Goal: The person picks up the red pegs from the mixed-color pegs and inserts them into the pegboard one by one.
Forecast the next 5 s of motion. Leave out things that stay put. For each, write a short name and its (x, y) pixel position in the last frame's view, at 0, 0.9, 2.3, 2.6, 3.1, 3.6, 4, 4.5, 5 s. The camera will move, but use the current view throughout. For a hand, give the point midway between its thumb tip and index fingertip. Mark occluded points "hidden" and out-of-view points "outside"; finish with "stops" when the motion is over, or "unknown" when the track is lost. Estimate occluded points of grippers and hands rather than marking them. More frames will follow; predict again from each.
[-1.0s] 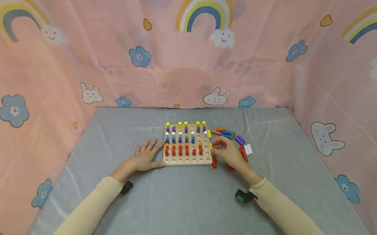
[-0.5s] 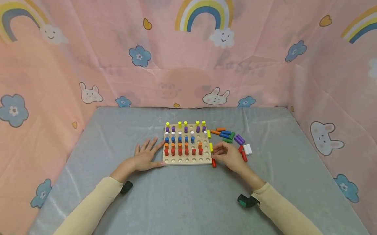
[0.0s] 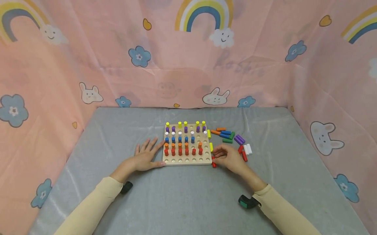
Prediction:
red wooden peg: (214, 163) (214, 159) (217, 155) (216, 152) (213, 146) (209, 146) (208, 147) stops
right hand: (217, 156) (217, 159) (221, 156) (220, 152) (216, 146) (213, 146) (211, 147) stops

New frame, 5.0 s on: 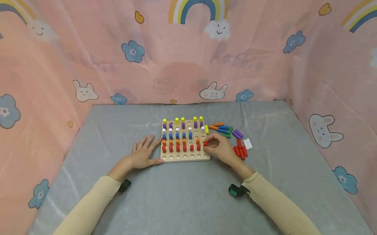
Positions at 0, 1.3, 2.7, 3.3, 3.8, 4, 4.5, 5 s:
right hand: (209, 145) (209, 146) (238, 138) (245, 139) (244, 141) (242, 142) (238, 142) (236, 143)

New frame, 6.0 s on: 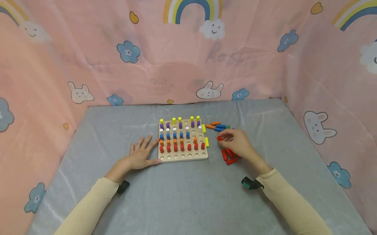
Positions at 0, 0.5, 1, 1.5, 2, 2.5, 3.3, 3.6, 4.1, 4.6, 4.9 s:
red wooden peg: (220, 138) (214, 141) (203, 144) (191, 149) (182, 151) (175, 153) (165, 156) (163, 156) stops
right hand: (224, 139) (217, 142) (206, 145) (194, 149) (185, 151) (178, 154) (169, 156) stops

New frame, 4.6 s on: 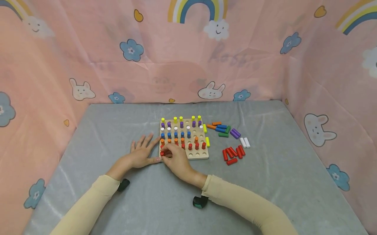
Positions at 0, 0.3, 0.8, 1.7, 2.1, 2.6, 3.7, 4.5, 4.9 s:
right hand: (167, 153) (168, 154) (175, 151) (196, 147) (212, 143) (231, 142) (234, 149) stops

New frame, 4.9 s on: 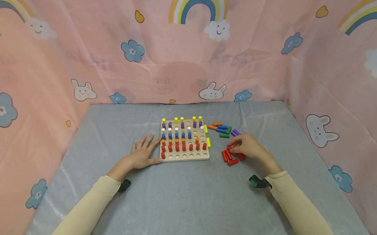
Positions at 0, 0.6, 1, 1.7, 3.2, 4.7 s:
red wooden peg: (230, 148) (226, 146) (220, 148) (210, 150) (192, 153) (178, 153)
right hand: (234, 148) (230, 147) (223, 148) (214, 151) (196, 154) (182, 153)

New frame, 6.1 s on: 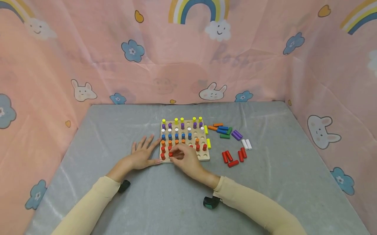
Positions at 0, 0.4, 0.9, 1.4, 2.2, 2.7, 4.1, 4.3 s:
right hand: (175, 155) (175, 155) (175, 155) (174, 155) (178, 152) (191, 147) (231, 145) (232, 147)

